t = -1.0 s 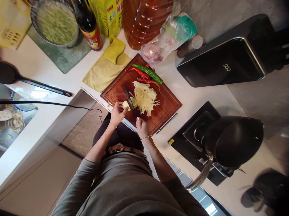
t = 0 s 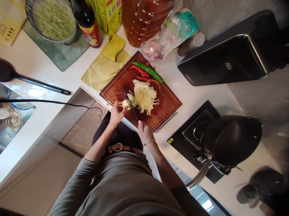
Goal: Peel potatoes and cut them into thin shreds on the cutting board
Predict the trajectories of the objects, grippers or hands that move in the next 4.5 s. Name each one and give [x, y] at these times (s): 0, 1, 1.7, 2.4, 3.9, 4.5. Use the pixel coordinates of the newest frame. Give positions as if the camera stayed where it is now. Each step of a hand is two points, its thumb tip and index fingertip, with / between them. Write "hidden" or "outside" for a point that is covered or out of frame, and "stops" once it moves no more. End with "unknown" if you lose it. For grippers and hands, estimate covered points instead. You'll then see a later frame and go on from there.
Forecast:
right hand: [139, 121]/[136, 127] [139, 122]/[136, 128] [139, 123]/[136, 129] [134, 116]/[133, 121] [135, 115]/[132, 122] [137, 122]/[135, 128]

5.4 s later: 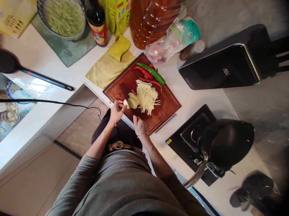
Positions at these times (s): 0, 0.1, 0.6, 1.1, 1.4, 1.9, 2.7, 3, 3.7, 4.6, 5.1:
black kitchen knife: [126, 99] [126, 99] [126, 98] [132, 98] [137, 99] [130, 99] [128, 101] [127, 100] [139, 97] [145, 97] [131, 101]
left hand: [128, 106]/[123, 104] [128, 106]/[123, 103] [128, 105]/[124, 102] [129, 106]/[125, 103] [128, 106]/[125, 102] [128, 107]/[124, 103] [128, 108]/[123, 103] [127, 106]/[124, 103] [132, 105]/[127, 96] [135, 107]/[132, 95] [124, 105]/[121, 103]
right hand: [134, 116]/[133, 120] [133, 114]/[133, 119] [133, 114]/[132, 120] [140, 118]/[136, 125] [145, 119]/[141, 127] [140, 114]/[136, 124] [137, 116]/[135, 123] [135, 114]/[133, 120] [146, 117]/[142, 124] [151, 117]/[145, 123] [138, 121]/[135, 125]

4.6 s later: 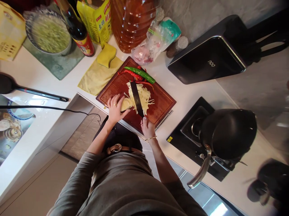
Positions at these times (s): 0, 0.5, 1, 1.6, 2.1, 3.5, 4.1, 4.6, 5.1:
black kitchen knife: [137, 99] [124, 105] [127, 103] [124, 104] [121, 106] [118, 105] [121, 104] [121, 109] [118, 105]
peeled potato chunk: [123, 105] [120, 107] [120, 107] [112, 108] [116, 107] stops
stack of potato slices: [129, 103] [127, 103] [124, 105] [121, 104] stops
left hand: [128, 110]/[124, 98] [117, 109]/[115, 107] [122, 111]/[119, 104] [116, 108]/[113, 108] [117, 106]/[117, 111] [117, 108]/[117, 112] stops
right hand: [144, 117]/[140, 124] [133, 123]/[131, 128] [136, 121]/[133, 127] [134, 121]/[131, 128] [130, 121]/[130, 125] [128, 119]/[128, 124] [131, 118]/[129, 125] [133, 123]/[131, 130] [128, 119]/[128, 123]

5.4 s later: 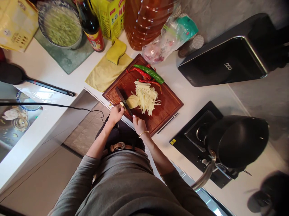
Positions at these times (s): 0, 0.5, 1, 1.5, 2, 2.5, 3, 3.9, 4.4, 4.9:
right hand: [134, 115]/[131, 121] [137, 121]/[135, 127] [137, 121]/[135, 128] [134, 116]/[132, 122] [138, 122]/[135, 127] [136, 122]/[134, 127] [132, 116]/[131, 120] [137, 122]/[134, 127] [136, 122]/[134, 127] [135, 120]/[133, 125]

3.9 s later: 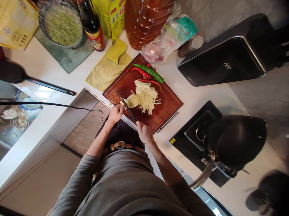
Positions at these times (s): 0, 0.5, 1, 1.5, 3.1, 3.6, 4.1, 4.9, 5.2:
black kitchen knife: [126, 105] [125, 105] [124, 103] [122, 101] hidden [145, 97] [139, 97] [141, 96] [137, 97]
left hand: [124, 106]/[124, 111] [124, 107]/[123, 112] [124, 107]/[123, 112] [123, 107]/[122, 113] [136, 108]/[132, 98] [136, 107]/[135, 103] [134, 108]/[135, 103] [136, 103]/[133, 94] [131, 107]/[131, 100]
right hand: [137, 121]/[134, 127] [136, 121]/[134, 126] [134, 119]/[133, 124] [132, 117]/[132, 122] unknown

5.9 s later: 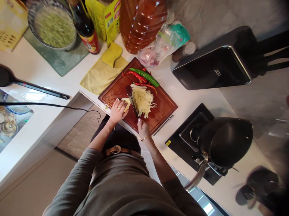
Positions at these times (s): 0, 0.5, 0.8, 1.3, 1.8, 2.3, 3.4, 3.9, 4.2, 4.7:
right hand: [139, 119]/[135, 124] [139, 119]/[135, 125] [135, 119]/[134, 124] [138, 120]/[135, 125] [139, 119]/[136, 125] [137, 116]/[133, 122] [137, 118]/[134, 125] [137, 118]/[134, 125] [134, 116]/[132, 122] [136, 118]/[133, 125]

